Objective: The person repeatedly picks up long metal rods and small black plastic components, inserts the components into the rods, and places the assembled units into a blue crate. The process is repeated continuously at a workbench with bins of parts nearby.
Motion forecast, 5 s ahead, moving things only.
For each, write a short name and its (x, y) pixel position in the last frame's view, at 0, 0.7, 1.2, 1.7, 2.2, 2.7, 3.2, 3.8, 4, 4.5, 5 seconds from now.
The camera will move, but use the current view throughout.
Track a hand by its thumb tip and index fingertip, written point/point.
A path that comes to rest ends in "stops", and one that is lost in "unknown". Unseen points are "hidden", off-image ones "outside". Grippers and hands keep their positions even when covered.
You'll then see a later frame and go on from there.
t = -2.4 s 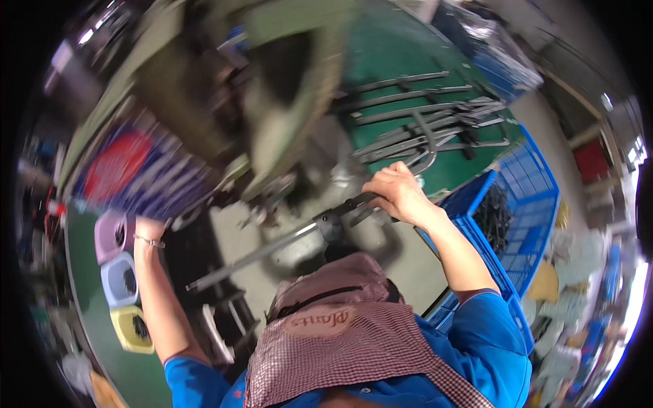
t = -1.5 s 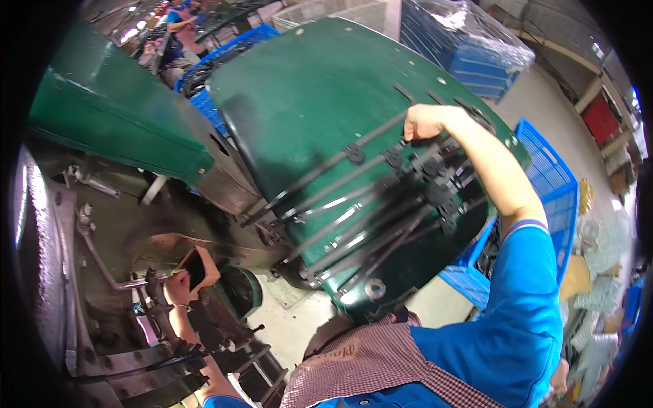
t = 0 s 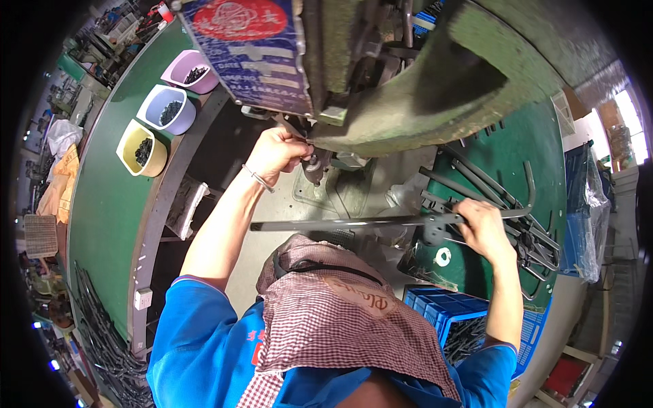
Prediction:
bent gray metal rod with black hinge: (428, 219) (309, 177) (291, 141) (293, 151) (291, 146) (289, 145) (290, 147) (290, 143) (292, 139) (290, 149) (284, 148)
left hand: (307, 151)/(307, 147) (269, 187)/(270, 164) (251, 141)/(252, 125) (254, 152)/(255, 138) (256, 147)/(257, 132) (255, 147)/(257, 129) (259, 148)/(260, 130) (254, 142)/(256, 125) (255, 140)/(257, 124) (254, 149)/(258, 133) (232, 140)/(288, 123)
right hand: (461, 225)/(459, 212) (350, 191)/(350, 172) (327, 164)/(336, 138) (322, 173)/(327, 151) (323, 162)/(329, 144) (318, 162)/(324, 141) (335, 166)/(334, 141) (330, 165)/(332, 151) (332, 173)/(338, 150) (330, 172)/(334, 148) (277, 190)/(280, 167)

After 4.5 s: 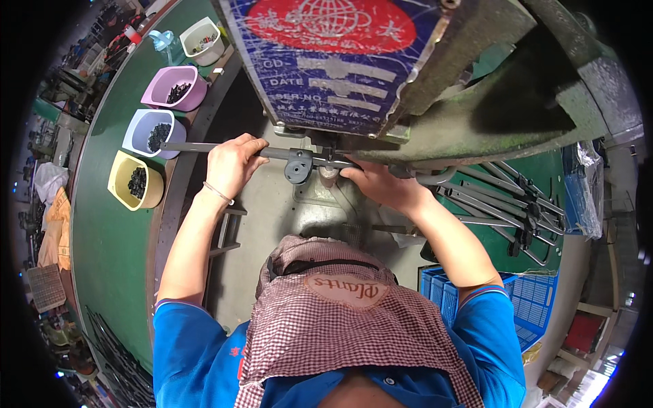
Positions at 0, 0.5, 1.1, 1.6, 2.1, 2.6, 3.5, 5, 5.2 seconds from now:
bent gray metal rod with black hinge: (300, 157) (303, 161) (301, 154) (306, 156) (308, 153) (309, 154) (307, 153) (497, 235) (519, 229)
small black plastic component: hidden (303, 191) (346, 161) (339, 162) (335, 159) (336, 159) (335, 159) hidden hidden
left hand: (262, 162)/(264, 145) (250, 162)/(301, 133) (280, 161)/(278, 154) (260, 158)/(257, 139) (262, 152)/(259, 134) (261, 153)/(260, 135) (261, 153)/(260, 134) (295, 78)/(293, 77) (296, 77)/(298, 76)
right hand: (346, 175)/(345, 150) (300, 204)/(301, 180) (340, 164)/(348, 151) (329, 166)/(340, 148) (379, 181)/(387, 162) (381, 182)/(387, 163) (379, 184)/(385, 163) (518, 256)/(523, 245) (541, 242)/(544, 228)

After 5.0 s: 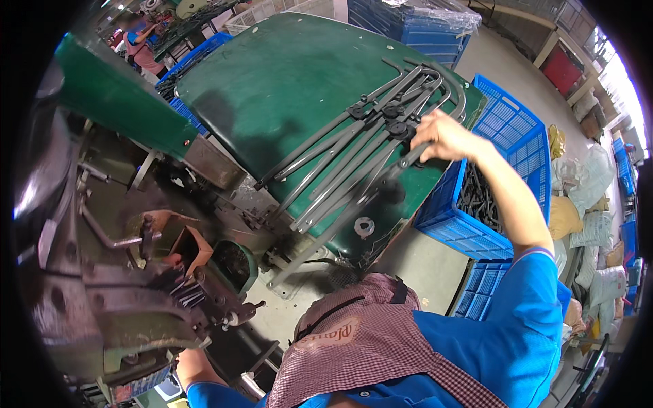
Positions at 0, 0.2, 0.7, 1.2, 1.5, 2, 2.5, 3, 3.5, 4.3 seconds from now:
bent gray metal rod with black hinge: (386, 178) (399, 142) hidden hidden hidden hidden hidden hidden hidden hidden
small bundle of assembled gray rods: (362, 138) (362, 138) (374, 141) (368, 134) (378, 131) (375, 151) (418, 185) (427, 204) (519, 157) (485, 172)
left hand: (178, 263)/(178, 263) (178, 263)/(177, 260) (171, 295)/(174, 291) (217, 319)/(213, 315) (214, 322)/(213, 336) (458, 193)/(455, 191) (452, 205)/(450, 191) (448, 245)/(436, 235) (522, 163)/(513, 162) (483, 207)/(478, 199)
right hand: (424, 163)/(414, 150) (428, 119)/(415, 108) (418, 101)/(404, 92) (415, 97)/(401, 83) (422, 93)/(405, 79) (368, 95)/(371, 99) (459, 174)/(433, 150) (486, 245)/(485, 196) (526, 168)/(523, 163) (468, 237)/(461, 230)

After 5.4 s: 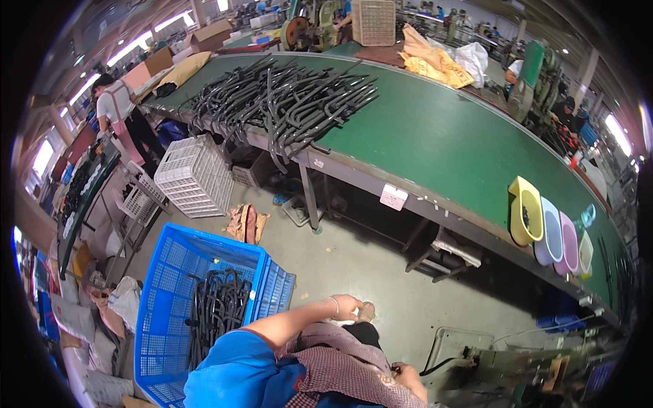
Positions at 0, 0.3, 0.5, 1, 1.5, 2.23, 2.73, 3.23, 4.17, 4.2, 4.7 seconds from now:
bent gray metal rod with black hinge: (270, 107) (270, 107) (266, 105) (259, 75) (274, 80) hidden hidden hidden hidden hidden hidden
large bundle of bent gray rods: (311, 107) (311, 107) (311, 107) (311, 107) (311, 107) (314, 106) (315, 102) (328, 99) (360, 121) stops
left hand: (355, 321)/(361, 309) (290, 197)/(280, 190) (271, 162)/(253, 158) (242, 119)/(239, 123) (283, 103)/(281, 99) (300, 89)/(283, 92) (306, 93)/(297, 90) (324, 91)/(323, 98) (362, 101)/(356, 113) (361, 98)/(357, 114) (361, 111)/(355, 120)
right hand: (391, 373)/(393, 365) (413, 315)/(413, 306) (405, 251)/(403, 240) (340, 129)/(342, 129) (361, 113)/(366, 120) (330, 114)/(345, 117) (336, 111)/(356, 116) (350, 100)/(354, 113) (385, 125)/(377, 135) (387, 126)/(377, 136) (372, 129)/(379, 144)

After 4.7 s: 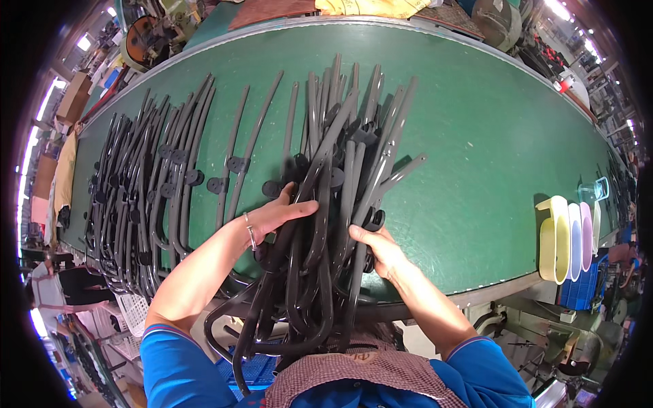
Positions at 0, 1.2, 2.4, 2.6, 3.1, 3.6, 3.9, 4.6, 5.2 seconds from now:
large bundle of bent gray rods: (321, 209) (342, 214) (505, 400) outside outside outside outside outside outside
left hand: (310, 200)/(297, 186) (280, 197)/(314, 207) outside/(517, 377) outside/(505, 407) outside outside outside outside outside
right hand: (347, 230)/(357, 213) (384, 253)/(354, 227) outside/(467, 395) outside/(451, 405) outside outside unknown

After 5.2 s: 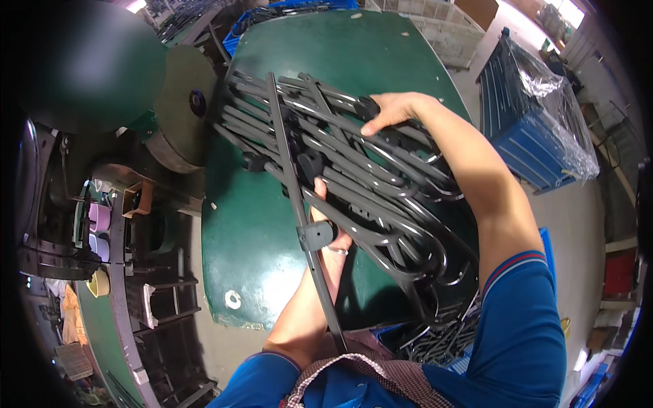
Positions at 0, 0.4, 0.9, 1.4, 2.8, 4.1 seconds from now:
large bundle of bent gray rods: (347, 168) (363, 170) (354, 179) (378, 177) (358, 143) (358, 152)
bent gray metal rod with black hinge: (308, 235) (306, 216) (365, 167) (400, 160) hidden hidden
left hand: (317, 176)/(343, 165) (321, 175)/(339, 162) (338, 208)/(350, 205) (350, 221)/(370, 236) (354, 87)/(337, 91) (285, 105)/(283, 103)
right hand: (364, 136)/(362, 108) (342, 330)/(355, 297) (406, 279)/(411, 249) (439, 284)/(438, 271) (490, 178)/(474, 200) (267, 254)/(274, 231)

